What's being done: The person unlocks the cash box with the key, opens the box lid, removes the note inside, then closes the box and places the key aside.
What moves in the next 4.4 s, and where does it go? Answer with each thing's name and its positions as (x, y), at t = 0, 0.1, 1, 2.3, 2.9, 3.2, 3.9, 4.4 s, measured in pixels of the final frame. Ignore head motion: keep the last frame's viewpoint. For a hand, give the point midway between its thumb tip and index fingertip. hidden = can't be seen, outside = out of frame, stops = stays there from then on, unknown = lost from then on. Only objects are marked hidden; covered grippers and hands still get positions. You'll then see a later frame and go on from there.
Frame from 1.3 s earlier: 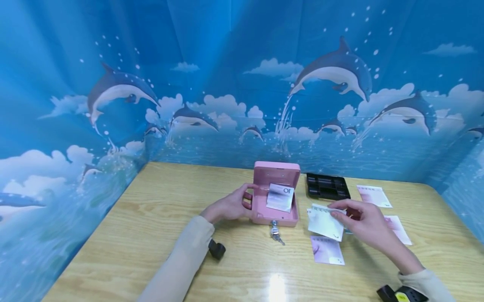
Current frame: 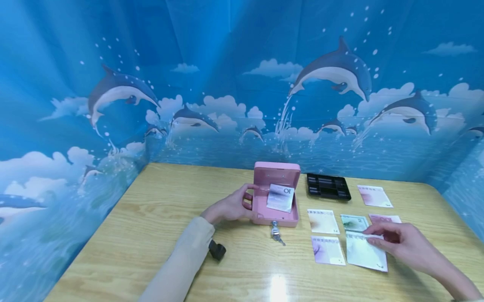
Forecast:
right hand: (367, 240) (368, 241) (361, 243) (352, 227) (331, 212) (319, 208) (297, 201) (288, 195)

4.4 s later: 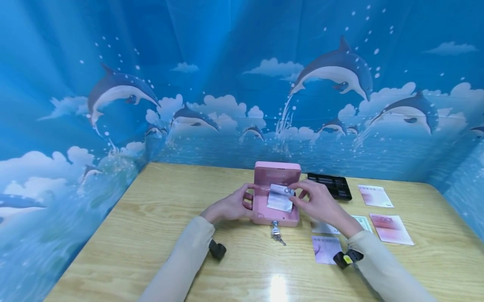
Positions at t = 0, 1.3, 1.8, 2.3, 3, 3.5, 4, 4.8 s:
blue-purple 10 banknote: (281, 198) (282, 203) (287, 202) (296, 206) (312, 213) (328, 221) (346, 230) (376, 246)
right hand: (288, 195) (284, 197) (291, 195) (299, 198) (314, 203) (331, 210) (348, 218) (376, 232)

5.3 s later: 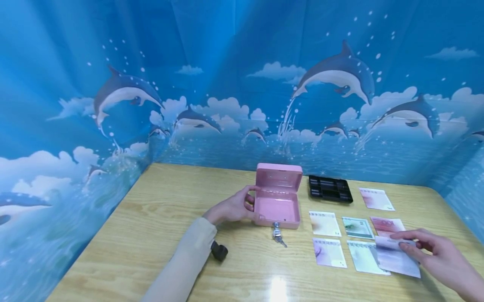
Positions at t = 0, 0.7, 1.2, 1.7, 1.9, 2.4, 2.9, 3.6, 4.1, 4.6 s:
blue-purple 10 banknote: (398, 257) (414, 268) stops
black coin tray: (330, 189) (330, 189) (330, 189) (330, 189) (330, 189) (330, 189) (330, 189) (327, 189) (325, 194) (317, 203)
left hand: (261, 203) (260, 203) (261, 204) (260, 203) (255, 210) (243, 219) (244, 217) (249, 207) (256, 201) (259, 205)
right hand: (397, 241) (410, 251) (408, 254) (408, 244) (399, 234) (370, 222) (350, 200) (327, 192) (327, 196) (320, 206)

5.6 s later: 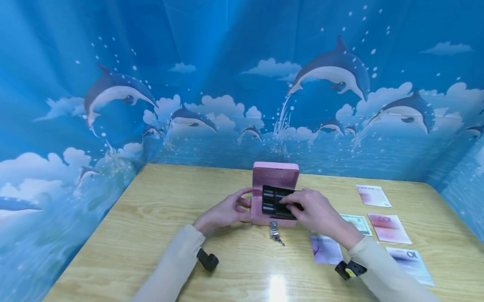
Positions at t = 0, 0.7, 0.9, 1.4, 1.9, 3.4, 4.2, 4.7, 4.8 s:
black coin tray: (281, 203) (271, 203) (272, 204) (276, 207) (276, 207) (276, 207) (276, 207) hidden hidden
left hand: (253, 203) (255, 203) (255, 203) (253, 191) (255, 166) (255, 182) (254, 199) (254, 207) (254, 208)
right hand: (284, 205) (272, 207) (273, 208) (281, 193) (297, 166) (297, 183) (297, 201) (295, 210) (295, 211)

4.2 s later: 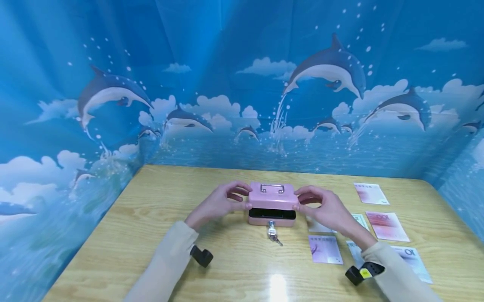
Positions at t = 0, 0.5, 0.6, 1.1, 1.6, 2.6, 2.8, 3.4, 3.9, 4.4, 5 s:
right hand: (294, 201) (292, 210) (292, 210) (292, 212) (293, 212) (271, 235) stops

